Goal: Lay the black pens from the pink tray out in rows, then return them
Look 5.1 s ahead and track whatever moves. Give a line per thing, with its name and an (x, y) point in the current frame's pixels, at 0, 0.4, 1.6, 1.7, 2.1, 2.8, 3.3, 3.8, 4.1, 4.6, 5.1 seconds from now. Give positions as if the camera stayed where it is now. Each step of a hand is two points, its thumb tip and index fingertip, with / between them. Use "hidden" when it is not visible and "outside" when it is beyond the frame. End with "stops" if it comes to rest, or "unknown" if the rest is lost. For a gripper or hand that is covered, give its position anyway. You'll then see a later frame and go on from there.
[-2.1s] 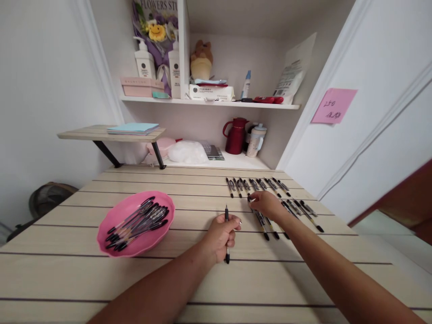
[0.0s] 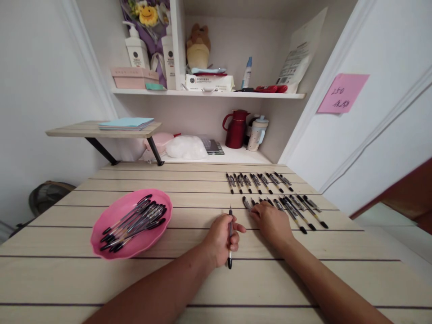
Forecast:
black gel pen: (230, 238) (232, 237) (246, 214) (245, 215) stops
left hand: (234, 218)/(234, 221) (236, 216)/(236, 219) (232, 211)/(232, 208) (232, 211)/(232, 208) (233, 212)/(233, 209) (234, 213)/(234, 210) (234, 213)/(234, 210) (234, 212)/(234, 210) (236, 213)/(236, 210) stops
right hand: (254, 213)/(254, 216) (256, 213)/(256, 217) (253, 219)/(252, 221) (259, 214)/(257, 218) (249, 203)/(252, 208) (248, 206)/(250, 207) (255, 202)/(257, 209) (250, 211)/(255, 216) (253, 212)/(256, 217) (252, 212)/(256, 216) (245, 223)/(250, 232)

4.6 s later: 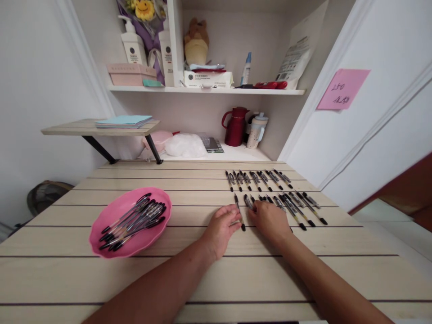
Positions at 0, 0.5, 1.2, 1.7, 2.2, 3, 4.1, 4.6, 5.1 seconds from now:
black gel pen: hidden hidden hidden hidden hidden (158, 200) (213, 231) stops
clear and black pen cap: hidden hidden hidden hidden hidden (172, 183) (234, 201) (233, 204) (235, 205)
left hand: (236, 212)/(236, 207) (236, 209)/(237, 206) (237, 210)/(239, 208) (240, 211)/(239, 206) (151, 209)/(155, 205) (167, 203)/(167, 189) (221, 215)/(224, 217) stops
right hand: (252, 209)/(256, 213) (245, 220)/(250, 229) (253, 221)/(257, 230) (252, 239)/(255, 249) (246, 256)/(247, 264) (228, 227)/(225, 237) (226, 197)/(227, 204) (224, 201)/(221, 204) (224, 201)/(222, 205)

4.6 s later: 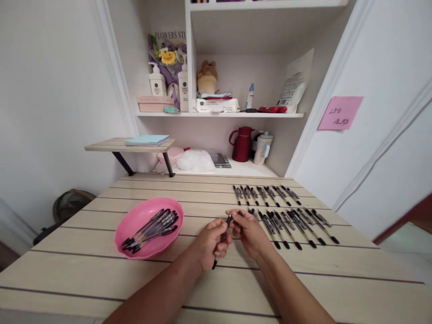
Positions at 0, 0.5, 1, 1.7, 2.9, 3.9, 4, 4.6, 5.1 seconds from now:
black gel pen: (222, 240) (222, 240) (222, 241) (220, 239) (209, 230) stops
clear and black pen cap: (241, 214) (243, 215) (245, 216) (250, 214) (230, 186) (229, 192) stops
left hand: (230, 224)/(231, 229) (230, 225)/(231, 229) (230, 226)/(231, 231) (225, 222)/(229, 226) (221, 219)/(219, 223) (221, 217)/(219, 221) (219, 215)/(216, 219) stops
right hand: (233, 211)/(230, 214) (233, 212)/(231, 216) (231, 215)/(231, 217) (237, 210)/(235, 211) (229, 191)/(230, 191) (233, 191)/(235, 192) (229, 198)/(230, 201) (228, 212)/(228, 216) (234, 199)/(235, 201)

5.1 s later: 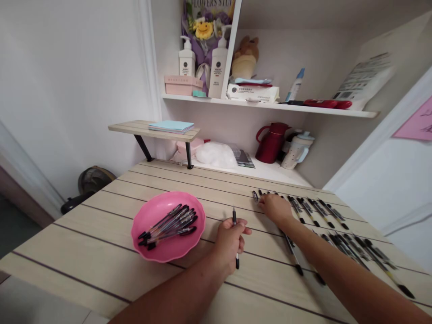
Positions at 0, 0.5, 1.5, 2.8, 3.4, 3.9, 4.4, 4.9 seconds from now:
black gel pen: (236, 238) (236, 238) (236, 212) (257, 201) (257, 201) (252, 196) stops
black gel pen: hidden hidden hidden hidden hidden (222, 224) (234, 237) (231, 239)
clear and black pen cap: hidden hidden hidden hidden hidden (234, 212) (245, 217) (241, 220)
left hand: (246, 223)/(245, 224) (246, 224)/(246, 224) (229, 207)/(232, 207) (213, 208)/(214, 195) (170, 211)/(171, 212) (226, 225)/(227, 224) (243, 231)/(240, 227) (240, 234)/(236, 229)
right hand: (261, 204)/(262, 207) (260, 203)/(262, 206) (248, 227)/(245, 230) (258, 245)/(254, 252) (253, 245)/(250, 253) (252, 209)/(251, 207) stops

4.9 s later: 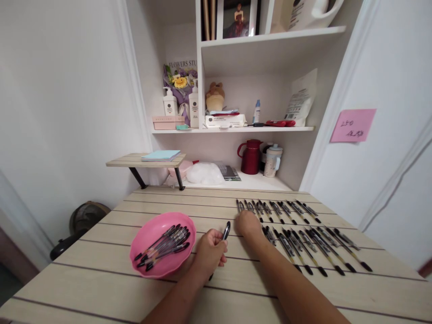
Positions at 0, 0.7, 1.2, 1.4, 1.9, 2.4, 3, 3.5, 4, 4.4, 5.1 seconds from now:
black gel pen: (220, 248) (219, 248) (220, 247) (221, 251) (228, 250) (225, 255) (220, 250) (222, 250) (221, 246) (224, 234) (227, 246)
clear and black pen cap: (227, 229) (227, 229) (228, 229) (226, 234) (234, 232) (246, 223) (237, 217) (235, 211) (233, 206) stops
left hand: (226, 242)/(224, 239) (228, 242)/(224, 239) (229, 241)/(224, 239) (230, 243)/(225, 241) (234, 250)/(239, 246) (233, 245)/(235, 243) (227, 236)/(227, 237) (227, 236)/(230, 237) (227, 234)/(227, 237) (234, 228)/(230, 230) (232, 227)/(233, 234)
right hand: (241, 219)/(242, 218) (241, 218)/(242, 218) (233, 213)/(231, 221) (228, 218)/(224, 224) (236, 220)/(232, 227) (251, 212)/(244, 214) (235, 217)/(239, 213) (233, 208)/(232, 205) (232, 205)/(230, 215) (231, 215)/(235, 220) (231, 214)/(229, 221)

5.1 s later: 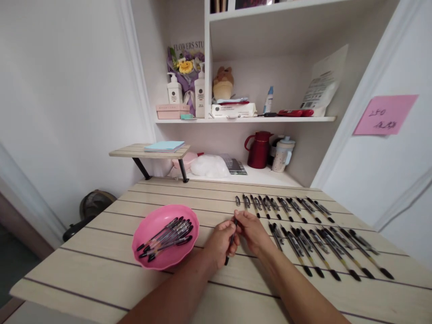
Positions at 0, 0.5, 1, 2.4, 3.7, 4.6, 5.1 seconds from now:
black gel pen: (231, 241) (233, 236) (229, 236) (228, 231) (234, 204) stops
left hand: (237, 223)/(238, 230) (238, 225)/(242, 232) (232, 222)/(237, 227) (231, 218)/(234, 220) (236, 199)/(232, 197) unknown
right hand: (237, 209)/(234, 216) (243, 209)/(240, 213) (244, 207)/(243, 208) (247, 222)/(251, 231) (244, 245)/(243, 247) stops

